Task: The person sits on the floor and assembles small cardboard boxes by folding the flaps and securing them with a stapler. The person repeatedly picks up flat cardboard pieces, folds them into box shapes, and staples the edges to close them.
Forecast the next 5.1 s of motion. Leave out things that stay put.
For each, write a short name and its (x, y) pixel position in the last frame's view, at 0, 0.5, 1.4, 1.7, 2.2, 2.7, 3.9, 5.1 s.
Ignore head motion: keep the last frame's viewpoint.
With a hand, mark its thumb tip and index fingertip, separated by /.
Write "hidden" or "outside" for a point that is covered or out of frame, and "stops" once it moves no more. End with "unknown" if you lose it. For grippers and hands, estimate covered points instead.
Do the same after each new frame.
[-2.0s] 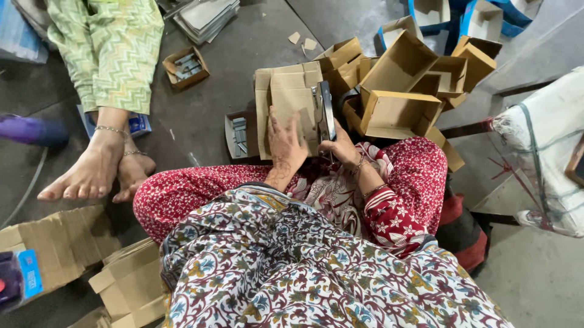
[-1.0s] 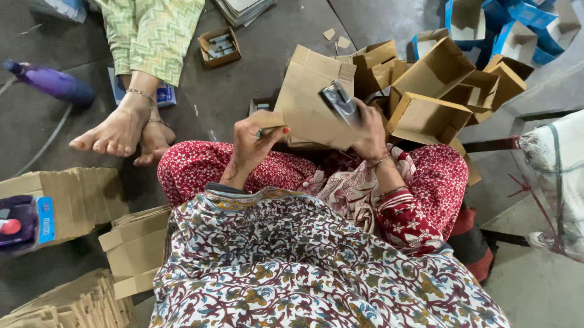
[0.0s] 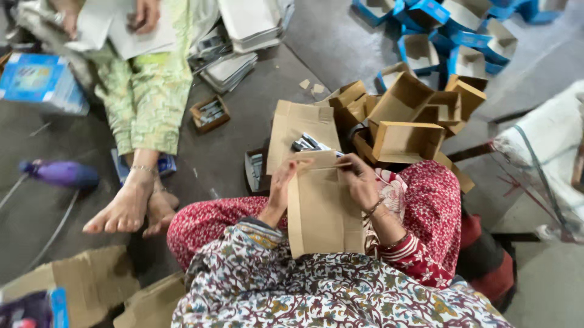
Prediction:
metal plier stapler: (313, 145) (313, 145) (313, 145) (284, 151) (309, 155) (304, 193) (299, 205) (294, 154)
brown cardboard box blank: (324, 205) (285, 224) (260, 197) (252, 189) (251, 178) (255, 176) (276, 192) (241, 159)
left hand: (292, 164)/(304, 158) (264, 174)/(269, 163) (236, 163)/(252, 150) (225, 166)/(241, 150) (225, 165)/(240, 138) (251, 192)/(253, 156) (284, 221)/(285, 182) (240, 178)/(226, 139)
right hand: (341, 172)/(337, 165) (274, 185)/(283, 175) (280, 153)/(281, 142) (294, 170)/(301, 143) (321, 148)/(316, 150) (325, 228)/(305, 217) (302, 244)/(298, 236) (303, 182)/(310, 155)

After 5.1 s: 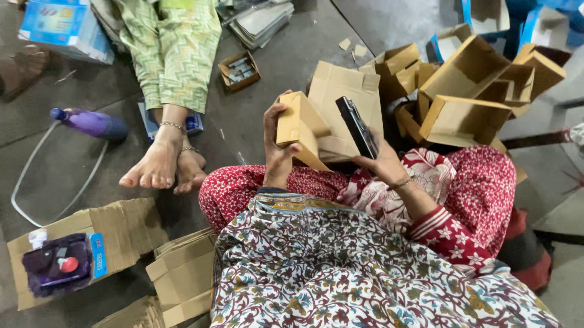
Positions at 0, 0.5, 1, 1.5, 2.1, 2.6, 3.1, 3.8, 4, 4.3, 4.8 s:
metal plier stapler: (357, 128) (350, 116) (350, 116) (350, 116) (350, 116) (350, 116) (347, 113) (376, 176) (373, 189) (373, 185) (364, 189)
brown cardboard box blank: (303, 129) (356, 122) (368, 183) (349, 172) (335, 178) (342, 186) (320, 163) (313, 161) (321, 168) (321, 170) (323, 174)
left hand: (303, 150)/(287, 105) (327, 156)/(303, 94) (351, 168)/(359, 142) (326, 164)/(347, 143) (321, 164)/(332, 138) (330, 153)/(344, 143) (291, 135)/(317, 129) (302, 164)/(314, 136) (318, 176)/(328, 147) (326, 183)/(334, 153) (334, 199)/(337, 164)
right hand: (356, 158)/(366, 129) (393, 119)/(385, 114) (382, 164)/(370, 158) (394, 152)/(371, 142) (350, 171)/(356, 157) (356, 158)/(364, 155) (354, 129)/(361, 112) (395, 207)/(360, 190) (400, 220)/(358, 206) (393, 219)/(356, 206) (370, 227)/(352, 211)

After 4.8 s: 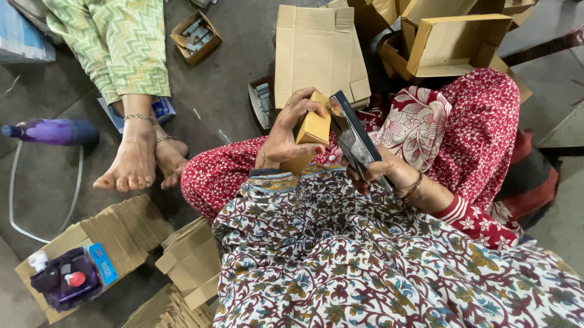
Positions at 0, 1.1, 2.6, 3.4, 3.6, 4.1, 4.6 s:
metal plier stapler: (356, 137) (348, 167) (335, 67) (338, 46) (337, 39) (354, 29) (389, 12)
brown cardboard box blank: (310, 129) (316, 137) outside outside stops
brown cardboard box blank: (318, 55) (318, 55) (318, 55) (318, 55) (318, 55) (336, 38) (343, 36)
left hand: (325, 154)/(322, 114) (322, 158)/(328, 123) (301, 89)/(283, 67) (299, 87)/(285, 61) (302, 82)/(290, 55) (315, 66)/(302, 42) (314, 57)/(313, 51)
right hand: (368, 176)/(348, 163) (350, 207)/(344, 196) (417, 42)/(426, 14) (340, 82)/(339, 50) (334, 81)/(330, 53) (348, 77)/(348, 40) (377, 55)/(388, 15)

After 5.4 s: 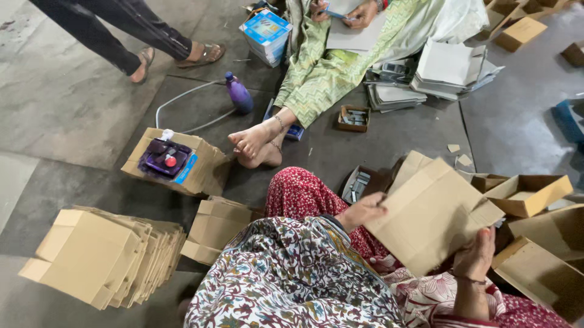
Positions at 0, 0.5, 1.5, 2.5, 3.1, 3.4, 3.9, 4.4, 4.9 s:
metal plier stapler: (453, 203) (451, 201) (451, 201) (397, 187) (378, 225) (374, 239) (377, 235) (367, 242) (350, 259)
brown cardboard box blank: (433, 217) (420, 282) (368, 240) (351, 180) (354, 185) (357, 203) (359, 212) (357, 213) (355, 216)
left hand: (389, 211)/(397, 202) (416, 235)/(432, 226) (378, 207)/(398, 201) (343, 155)/(368, 148) (338, 196)/(365, 176) (339, 227)/(367, 200) (345, 237)/(370, 210) (344, 240)/(368, 214) (337, 242)/(365, 216)
right hand: (476, 226)/(480, 208) (480, 295)/(485, 285) (396, 218)/(408, 219) (389, 221)/(419, 205) (368, 280)/(354, 247) (357, 286)/(347, 260) (360, 275)/(352, 255) (338, 270)/(340, 261) (329, 303)/(334, 278)

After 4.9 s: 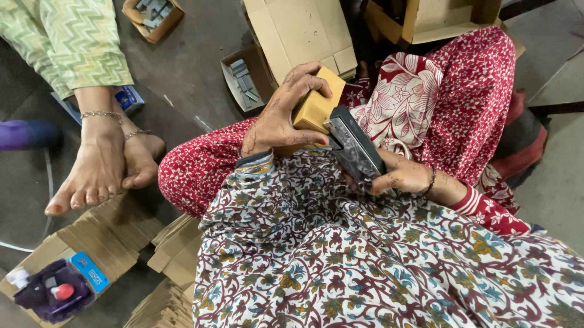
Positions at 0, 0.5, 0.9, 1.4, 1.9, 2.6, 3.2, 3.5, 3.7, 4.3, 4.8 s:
metal plier stapler: (353, 146) (349, 137) (309, 33) (315, 28) (315, 28) (315, 28) (315, 28) (315, 28) (314, 18) (362, 73) (385, 123)
brown cardboard box blank: (318, 105) (305, 94) (280, 76) (332, 91) (318, 118) (327, 102) (334, 111) (319, 98) (295, 82) (285, 91) (315, 102)
left hand: (329, 146)/(326, 94) (319, 129)/(310, 76) (271, 97)/(229, 45) (307, 116)/(290, 50) (306, 107)/(310, 75) (309, 84)/(310, 51) (300, 79)/(327, 60) (277, 69)/(304, 57) (254, 63)/(280, 44) (240, 77)/(264, 44) (306, 119)/(317, 80)
right hand: (368, 189)/(349, 165) (348, 172)/(335, 154) (318, 67)/(330, 34) (367, 66)/(363, 53) (339, 96)/(323, 88) (336, 88)/(340, 64) (334, 65)/(341, 57) (322, 44)/(320, 36) (322, 43)/(328, 11) (382, 92)/(346, 88) (388, 161)/(352, 151)

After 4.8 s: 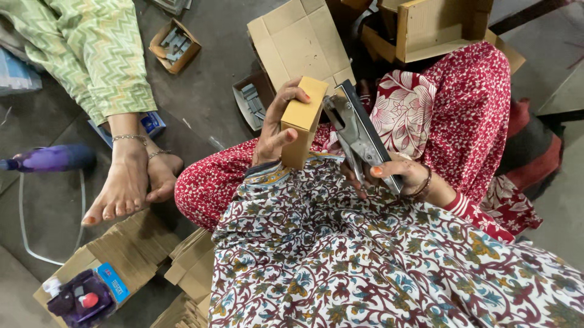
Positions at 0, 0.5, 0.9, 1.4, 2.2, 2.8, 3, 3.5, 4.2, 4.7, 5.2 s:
metal plier stapler: (362, 135) (352, 131) (344, 139) (338, 161) (290, 104) (266, 62) (266, 62) (266, 62) (324, 39) (329, 21) outside
brown cardboard box blank: (302, 118) (306, 120) (308, 124) (308, 126) (267, 89) (316, 89) (336, 64) outside outside stops
brown cardboard box blank: (299, 46) (299, 46) (299, 46) (299, 46) (299, 46) (299, 46) (299, 46) (299, 46) (299, 46) outside (312, 3)
left hand: (292, 134)/(305, 99) (311, 144)/(314, 107) (317, 148)/(319, 111) (312, 148)/(320, 115) (258, 92)/(248, 61) (259, 77)/(280, 56) (277, 79)/(284, 63) (308, 78)/(289, 55) (324, 71)/(305, 42) (322, 49)/(297, 19) (298, 42)/(295, 27)
right hand: (375, 172)/(344, 164) (366, 172)/(341, 154) (348, 178)/(339, 168) (351, 199)/(341, 185) (329, 113)/(330, 79) (340, 87)/(327, 71) (361, 74)/(354, 53) (388, 30)/outside (341, 73)/(339, 23) (345, 63)/(347, 12) (363, 41)/outside

